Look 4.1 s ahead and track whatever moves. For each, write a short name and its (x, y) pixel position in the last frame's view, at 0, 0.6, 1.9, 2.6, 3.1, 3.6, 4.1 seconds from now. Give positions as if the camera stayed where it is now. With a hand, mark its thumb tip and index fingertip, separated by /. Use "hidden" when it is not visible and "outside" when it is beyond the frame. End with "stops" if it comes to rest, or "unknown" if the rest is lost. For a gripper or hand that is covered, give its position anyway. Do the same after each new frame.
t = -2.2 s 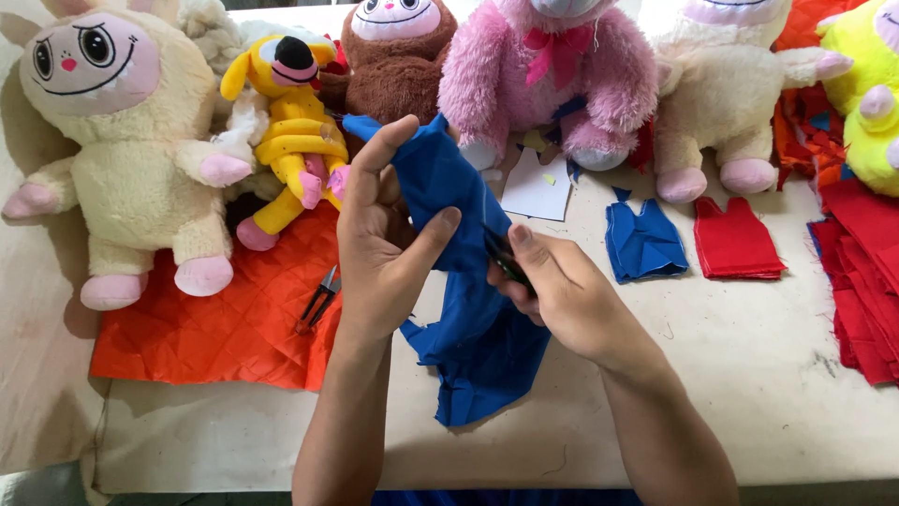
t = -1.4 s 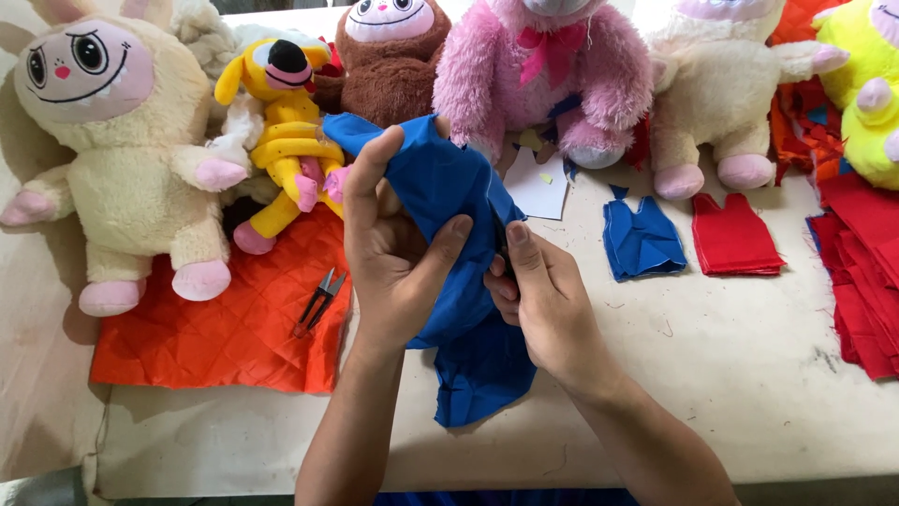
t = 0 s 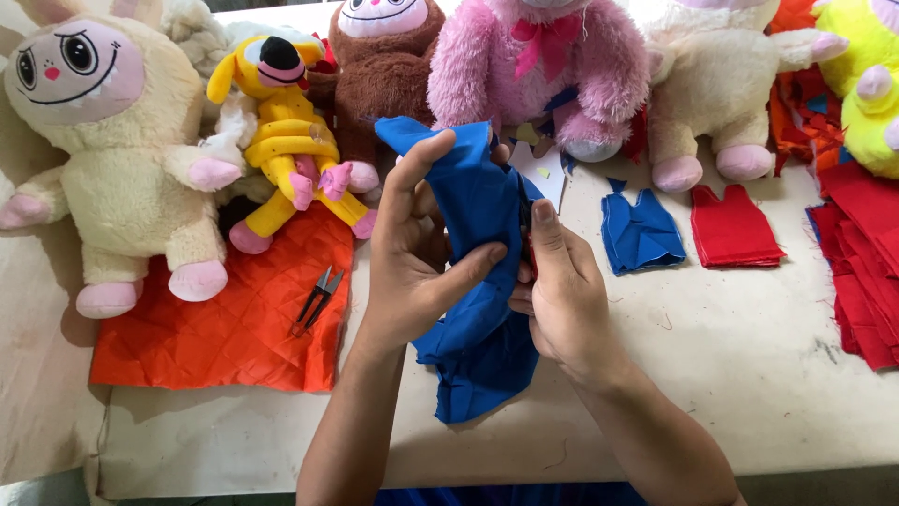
red and black thread snips: (527, 232) (561, 189) (624, 165) (520, 227) (597, 196) (590, 189) (585, 185)
large ragged blue fabric: (475, 281) (463, 290) (325, 273) stops
blue fabric piece with chalk outline: hidden (518, 225) (541, 200) (483, 210) (541, 285) (521, 284) (505, 274)
left hand: (506, 245)/(450, 138) (462, 211)/(417, 124) (519, 259)/(483, 148) (465, 198)/(473, 191) (508, 302)/(494, 160) (492, 268)/(500, 246) (467, 243)/(476, 190)
right hand: (543, 204)/(535, 266) (577, 174)/(534, 200) (602, 187)/(581, 175) (455, 308)/(495, 210) (551, 223)/(557, 221) (548, 208)/(563, 215) (550, 220)/(558, 207)

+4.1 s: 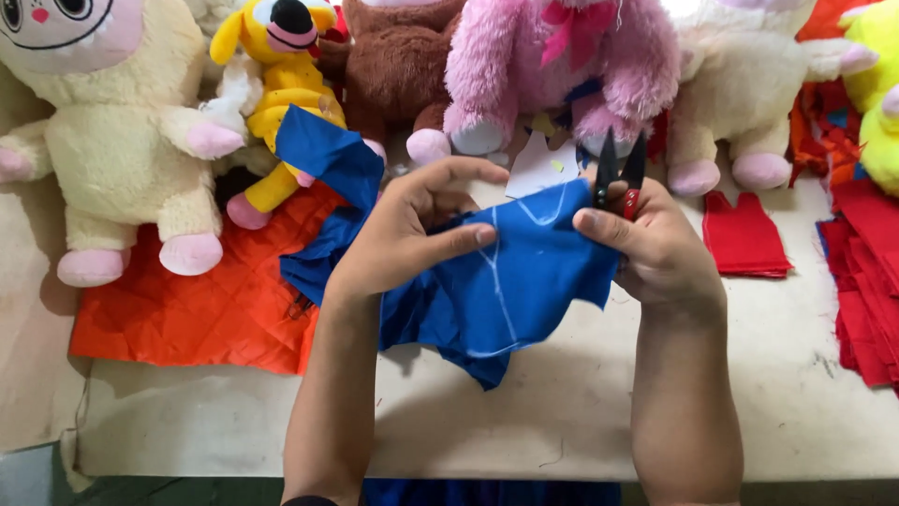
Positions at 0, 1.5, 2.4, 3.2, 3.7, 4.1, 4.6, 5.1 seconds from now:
red and black thread snips: (618, 183) (644, 169) (651, 194) (588, 214) (556, 214) (556, 209) hidden hidden
blue fabric piece with chalk outline: (527, 270) (520, 195) (513, 197) (506, 194) (497, 167) (493, 169) (490, 163) (497, 164)
left hand: (493, 235)/(504, 179) (453, 174)/(469, 156) (539, 205)/(557, 168) (526, 188)/(527, 127) (533, 196)/(512, 103) (536, 199)/(511, 103) (532, 193)/(493, 87) (532, 197)/(499, 102)
right hand: (578, 217)/(586, 204) (586, 173)/(587, 180) (578, 187)/(585, 204) (608, 174)/(547, 234) (561, 192)/(535, 256) (562, 188)/(535, 255) (559, 188)/(540, 254) (554, 194)/(561, 254)

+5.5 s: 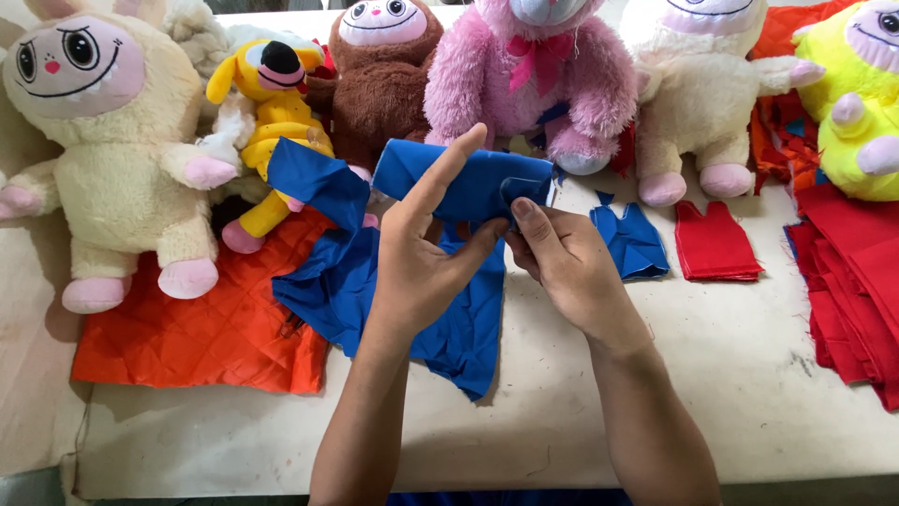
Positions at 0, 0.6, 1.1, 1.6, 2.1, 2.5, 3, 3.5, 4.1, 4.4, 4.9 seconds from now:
red and black thread snips: hidden hidden hidden (600, 225) (603, 195) (592, 202) (567, 218) (521, 234) (516, 219) (513, 214) (512, 222)
blue fabric piece with chalk outline: (471, 183) (476, 180) (479, 180) (476, 208) (543, 217) (549, 221) (526, 188) (477, 165) (479, 163) (478, 162) (471, 170)
left hand: (504, 218)/(475, 135) (512, 214)/(467, 128) (514, 211)/(466, 131) (484, 203)/(487, 165) (554, 218)/(556, 254) (539, 215)/(518, 177) (516, 211)/(527, 188) (480, 193)/(468, 154) (494, 202)/(477, 151) stops
right hand: (518, 202)/(525, 259) (527, 196)/(528, 252) (536, 193)/(543, 249) (533, 290)/(560, 231) (585, 193)/(583, 183) (573, 200)/(568, 192) (543, 221)/(540, 206) (528, 223)/(514, 274) (529, 193)/(503, 245) (525, 193)/(503, 251) (523, 196)/(510, 252)

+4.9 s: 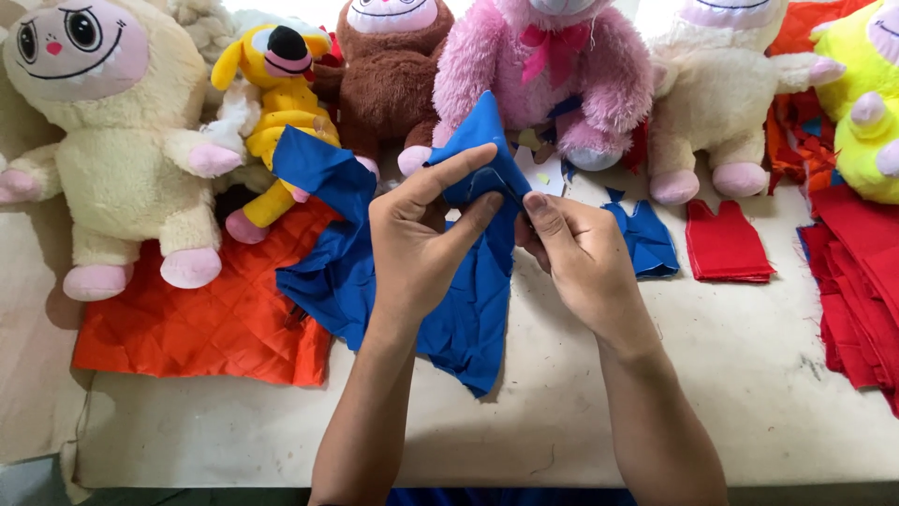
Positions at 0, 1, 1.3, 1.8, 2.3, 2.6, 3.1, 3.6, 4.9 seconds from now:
red and black thread snips: (524, 216) (529, 213) (529, 216) (530, 212) (521, 220) (524, 220) (535, 229) (533, 238) (551, 251)
blue fabric piece with chalk outline: (485, 162) (491, 161) (494, 168) (500, 166) (500, 174) (499, 192) (511, 211) (514, 234) (526, 252)
left hand: (503, 199)/(487, 143) (512, 206)/(499, 149) (518, 209)/(505, 153) (517, 220)/(510, 161) (502, 232)/(503, 172) (500, 251)/(508, 191) (505, 263)/(518, 202) (509, 279)/(531, 218) (515, 301)/(546, 229)
right hand: (537, 190)/(521, 248) (540, 190)/(517, 246) (537, 191)/(517, 248) (544, 191)/(527, 254) (531, 199)/(526, 266) (526, 219)/(527, 279) (533, 224)/(542, 283) (526, 229)/(545, 288) (535, 251)/(554, 306)

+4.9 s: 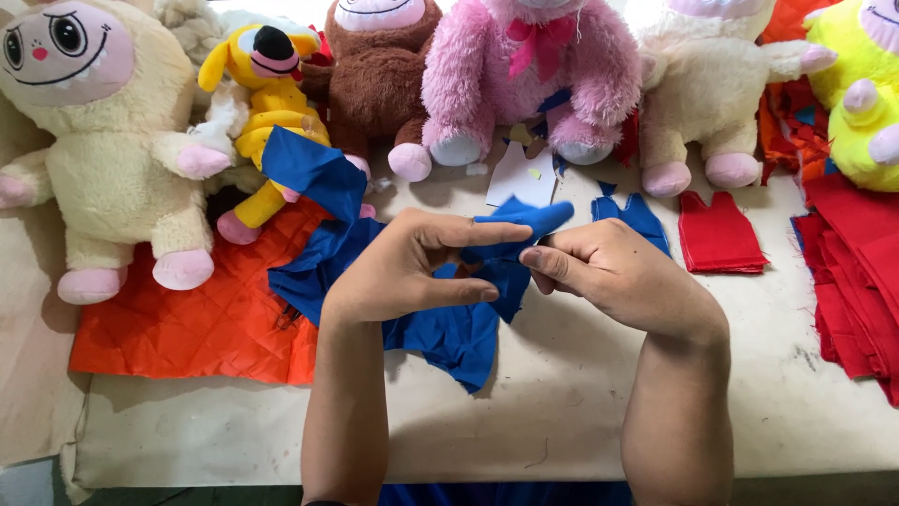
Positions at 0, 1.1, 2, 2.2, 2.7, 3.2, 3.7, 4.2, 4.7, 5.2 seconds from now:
red and black thread snips: (535, 246) hidden (571, 246) (564, 240) (545, 224) (637, 166) (626, 164) (572, 214) (572, 228) (560, 225)
blue fabric piece with chalk outline: (508, 247) (501, 226) (466, 219) (465, 257) (504, 271) (541, 234) (519, 236) (469, 225) (484, 216) (482, 226)
tiny blue fabric scrap: hidden hidden (529, 269) (531, 243) hidden hidden hidden hidden hidden hidden
left hand: (499, 297)/(528, 224) (498, 275)/(514, 194) (487, 256)/(492, 204) (465, 256)/(474, 236) (507, 262)/(525, 188) (508, 258)/(504, 256) (497, 228)/(502, 152) (464, 200)/(459, 164) (455, 211)/(475, 165) (477, 227)/(478, 156)
right hand: (520, 246)/(540, 301) (565, 244)/(562, 288) (536, 263)/(528, 266) (540, 236)/(534, 239) (498, 265)/(505, 252) (580, 191)/(593, 175) (571, 177)/(589, 183) (578, 210)/(560, 253) (575, 191)/(575, 266) (559, 196)/(577, 260)

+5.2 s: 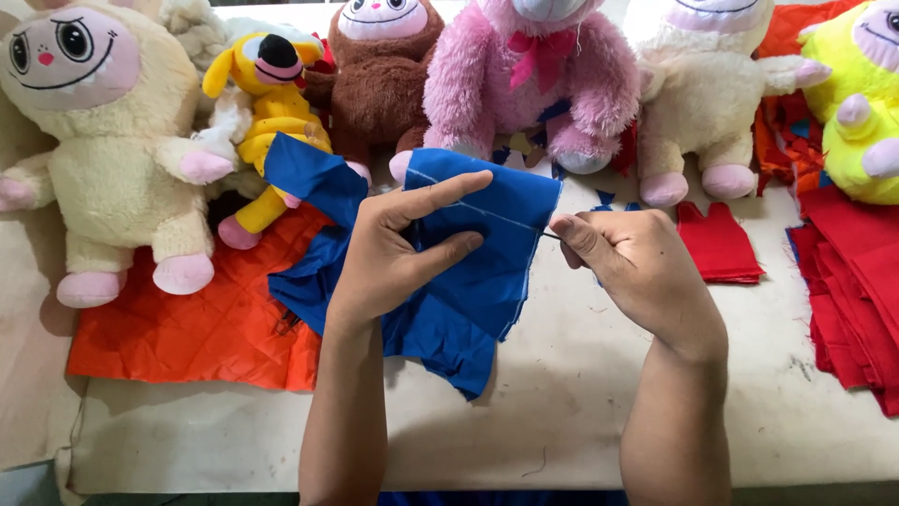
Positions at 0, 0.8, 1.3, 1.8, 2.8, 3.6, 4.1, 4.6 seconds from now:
red and black thread snips: (560, 236) (554, 229) (607, 197) (598, 209) (660, 155) (592, 190) (610, 178) (563, 203)
blue fabric piece with chalk outline: (485, 236) (465, 232) (495, 265) (505, 290) (519, 210) (505, 214) (459, 252) (497, 290)
left hand: (479, 237)/(481, 168) (461, 234)/(458, 161) (493, 284)/(514, 223) (478, 300)/(504, 233) (457, 201)/(449, 130) (466, 189)/(465, 169) (432, 164)/(436, 166) (512, 239)/(512, 211)
right hand: (561, 207)/(577, 270) (568, 200)/(578, 269) (584, 225)/(560, 200) (550, 239)/(551, 231) (613, 167)/(624, 142) (551, 205)/(564, 213) (562, 195)/(551, 207) (513, 216)/(511, 212)

